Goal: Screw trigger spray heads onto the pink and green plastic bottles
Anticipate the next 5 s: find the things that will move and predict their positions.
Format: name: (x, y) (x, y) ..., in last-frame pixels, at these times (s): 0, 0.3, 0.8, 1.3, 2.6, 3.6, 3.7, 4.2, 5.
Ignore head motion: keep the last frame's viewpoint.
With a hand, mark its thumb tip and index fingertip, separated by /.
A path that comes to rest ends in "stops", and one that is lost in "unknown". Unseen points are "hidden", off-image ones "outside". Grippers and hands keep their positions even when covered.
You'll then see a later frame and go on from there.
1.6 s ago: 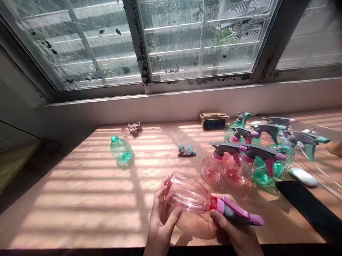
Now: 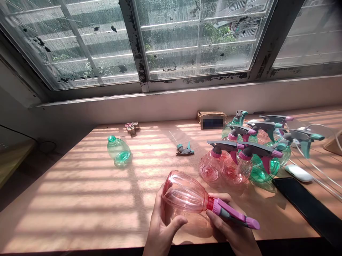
pink and grey trigger spray head: (232, 214) (228, 214) (230, 211) (230, 206) (233, 209) (235, 207) (234, 209) (235, 211) (228, 214)
left hand: (184, 211)/(168, 180) (179, 201)/(165, 179) (183, 205)/(168, 181) (184, 204)/(169, 181) (182, 205)/(170, 184) (186, 208)/(171, 180) (181, 204)/(169, 181) (180, 202)/(170, 183) (175, 195)/(168, 180)
right hand: (208, 208)/(206, 202) (205, 209)/(203, 202) (206, 207)/(206, 203) (207, 203)/(206, 201) (209, 207)/(212, 202) (211, 201)/(213, 198) (210, 203)/(213, 201) (210, 204)/(212, 200) (208, 211)/(206, 213)

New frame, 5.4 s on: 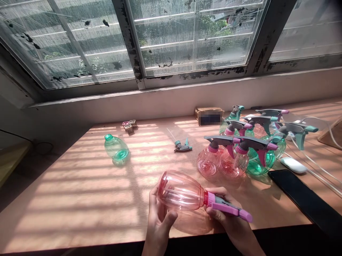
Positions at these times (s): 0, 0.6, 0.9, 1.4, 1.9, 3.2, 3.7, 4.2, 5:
pink plastic bottle: (182, 191) (179, 194) (176, 195) (208, 201) (236, 195) (237, 188) stops
pink and grey trigger spray head: (227, 208) (225, 201) (223, 203) (250, 204) (244, 175) (247, 169) stops
green plastic bottle: (116, 149) (116, 149) (116, 149) (116, 149) (116, 149) (115, 157) (144, 207) (142, 186) (134, 189)
teal and grey trigger spray head: (183, 146) (183, 146) (183, 146) (183, 146) (183, 146) (180, 147) (175, 183) (199, 208) (211, 201)
left hand: (171, 207)/(163, 181) (171, 208)/(157, 195) (167, 210)/(152, 196) (202, 222)/(180, 184) (217, 216)/(201, 178) (120, 154)/(115, 150) (157, 206)/(133, 195) (147, 189)/(130, 185) (127, 191)/(125, 184)
right hand: (206, 206)/(205, 199) (205, 205)/(209, 223) (202, 204)/(211, 232) (234, 202)/(244, 186) (220, 190)/(238, 172) (164, 156)/(168, 146) (174, 190)/(170, 174) (203, 188)/(200, 179) (208, 193)/(205, 186)

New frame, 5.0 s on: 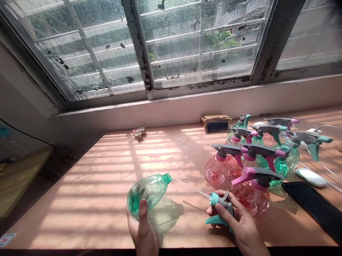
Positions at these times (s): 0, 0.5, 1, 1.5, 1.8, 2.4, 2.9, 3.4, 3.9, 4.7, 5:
green plastic bottle: (147, 193) (169, 193) (183, 194) (184, 196) (180, 199) (186, 196) stops
left hand: (140, 195)/(137, 188) (165, 198)/(151, 181) (180, 207)/(164, 182) (183, 210)/(166, 182) (180, 212)/(158, 183) (185, 212)/(167, 183) (183, 211)/(169, 183) (183, 210)/(169, 183) (179, 205)/(171, 183) (182, 212)/(169, 186) (178, 206)/(171, 191)
right hand: (218, 201)/(214, 194) (216, 203)/(211, 198) (210, 213)/(210, 202) (210, 208)/(211, 201) (207, 211)/(207, 205) (209, 208)/(210, 201) (208, 210)/(209, 204) stops

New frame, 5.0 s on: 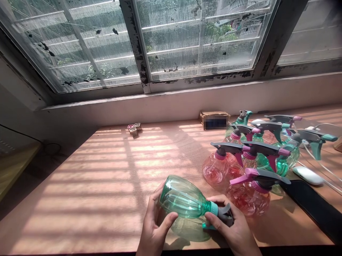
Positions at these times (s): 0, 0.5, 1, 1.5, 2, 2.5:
left hand: (174, 208)/(166, 192) (173, 208)/(165, 190) (176, 208)/(167, 187) (174, 208)/(166, 186) stops

